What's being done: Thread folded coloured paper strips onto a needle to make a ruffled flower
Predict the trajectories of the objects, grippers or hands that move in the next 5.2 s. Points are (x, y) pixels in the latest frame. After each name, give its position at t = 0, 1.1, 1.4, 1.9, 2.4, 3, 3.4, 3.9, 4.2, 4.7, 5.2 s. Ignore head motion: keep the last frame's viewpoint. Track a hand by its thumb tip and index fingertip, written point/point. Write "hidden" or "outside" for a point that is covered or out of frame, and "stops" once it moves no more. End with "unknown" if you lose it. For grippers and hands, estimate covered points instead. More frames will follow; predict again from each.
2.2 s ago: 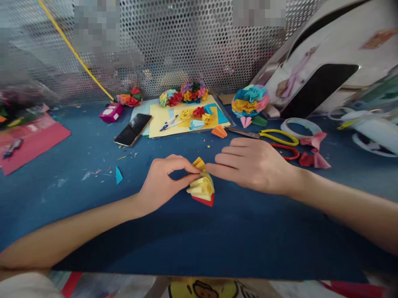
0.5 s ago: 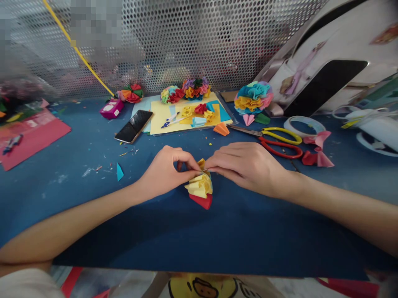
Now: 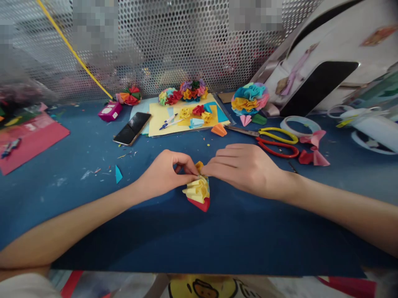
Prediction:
ruffled multicoloured paper flower bundle: (198, 188) (200, 192) (200, 193) (200, 187) (198, 188) (199, 189) (199, 188) (199, 188) (199, 187) (199, 186) (203, 166)
left hand: (195, 176)/(196, 180) (201, 180)/(195, 178) (198, 180)/(192, 176) (198, 177)/(199, 181) (194, 178)/(196, 182) (192, 179)/(197, 183) (195, 177)/(198, 183) (193, 176)/(198, 181) (197, 175)/(195, 183) (192, 173)/(198, 179) (188, 165)/(193, 167)
right hand: (211, 170)/(206, 172) (204, 175)/(209, 180) (202, 177)/(205, 180) (210, 176)/(209, 179) (207, 175)/(207, 180) (208, 180)/(209, 182) (208, 175)/(208, 180) (206, 178)/(209, 179) (208, 177)/(210, 181) (209, 176)/(211, 180) (254, 139)/(242, 148)

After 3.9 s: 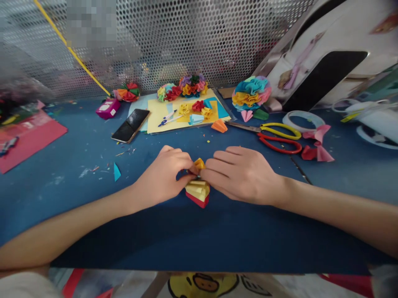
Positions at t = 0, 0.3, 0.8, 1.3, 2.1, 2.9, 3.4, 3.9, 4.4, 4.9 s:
ruffled multicoloured paper flower bundle: (198, 185) (199, 185) (198, 183) (203, 163) stops
left hand: (192, 174)/(197, 178) (196, 172)/(194, 180) (191, 170)/(197, 176) (187, 162)/(192, 164) (191, 161)/(184, 154) (179, 164)/(190, 149) (186, 164)/(190, 161) (186, 159)/(191, 150) (188, 159)/(191, 153) (189, 159)/(192, 153)
right hand: (205, 174)/(208, 176) (207, 174)/(209, 178) (208, 172)/(211, 177) (256, 133)/(243, 143) (229, 153)/(224, 159) (231, 154)/(225, 159) (230, 154)/(224, 159) (229, 154)/(224, 160) stops

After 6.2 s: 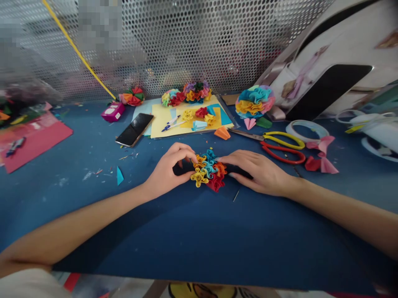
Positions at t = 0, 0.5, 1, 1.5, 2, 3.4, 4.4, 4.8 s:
ruffled multicoloured paper flower bundle: (208, 171) (211, 175) (209, 177) (204, 179) (205, 173) (209, 175) (206, 174) (206, 175)
left hand: (193, 171)/(197, 165) (201, 176)/(201, 156) (199, 177)/(204, 157) (199, 174)/(214, 146) (202, 168)/(217, 143) (204, 173)/(202, 174) (198, 166)/(200, 168) (198, 167)/(200, 169)
right hand: (231, 173)/(217, 161) (230, 177)/(215, 165) (228, 174)/(214, 159) (212, 174)/(207, 173) (217, 164)/(209, 164) (217, 166)/(216, 170) (210, 169)/(210, 163) (211, 168)/(215, 165)

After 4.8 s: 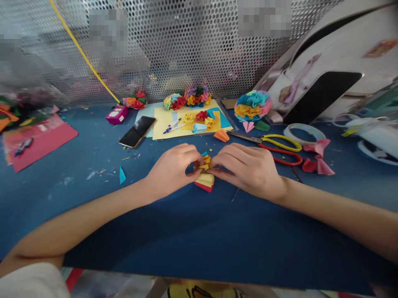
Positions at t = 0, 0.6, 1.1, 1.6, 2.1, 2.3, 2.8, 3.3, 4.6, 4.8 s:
left hand: (197, 166)/(199, 168) (202, 168)/(201, 169) (201, 168)/(203, 170) (205, 167)/(211, 168) (204, 164)/(212, 167) (200, 164)/(210, 170) (207, 172)/(208, 167) (206, 166)/(209, 167) (205, 169)/(207, 162) (204, 168)/(206, 160)

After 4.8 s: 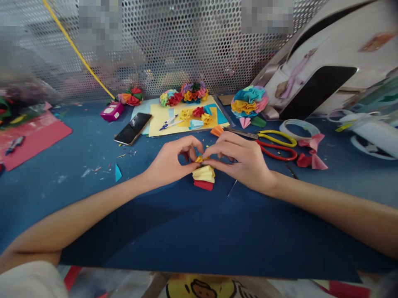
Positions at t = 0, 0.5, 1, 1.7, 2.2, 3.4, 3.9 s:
left hand: (200, 164)/(201, 156) (200, 167)/(202, 159) (199, 159)/(201, 160) (201, 162)/(203, 166) (203, 169)/(205, 168) stops
right hand: (205, 158)/(205, 158) (204, 160)/(204, 160) (207, 157)/(209, 159) (207, 163)/(209, 161) (205, 160)/(210, 158) (206, 174)/(212, 168) (220, 169)/(220, 157)

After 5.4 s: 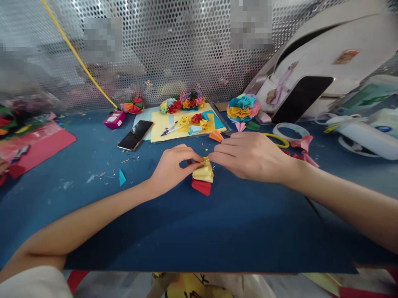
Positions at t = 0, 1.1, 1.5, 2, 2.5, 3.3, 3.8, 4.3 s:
left hand: (201, 163)/(204, 164) (193, 154)/(196, 160) (196, 159)/(199, 163) (197, 162)/(195, 165) (195, 163)/(195, 166) (196, 161)/(197, 163) (195, 161)/(192, 164) (193, 161)/(193, 164)
right hand: (218, 156)/(218, 162) (209, 151)/(208, 156) (207, 153)/(206, 155) (207, 155)/(208, 160) (200, 162)/(204, 162) (207, 158)/(205, 162) (204, 156)/(205, 160) (203, 157)/(203, 161)

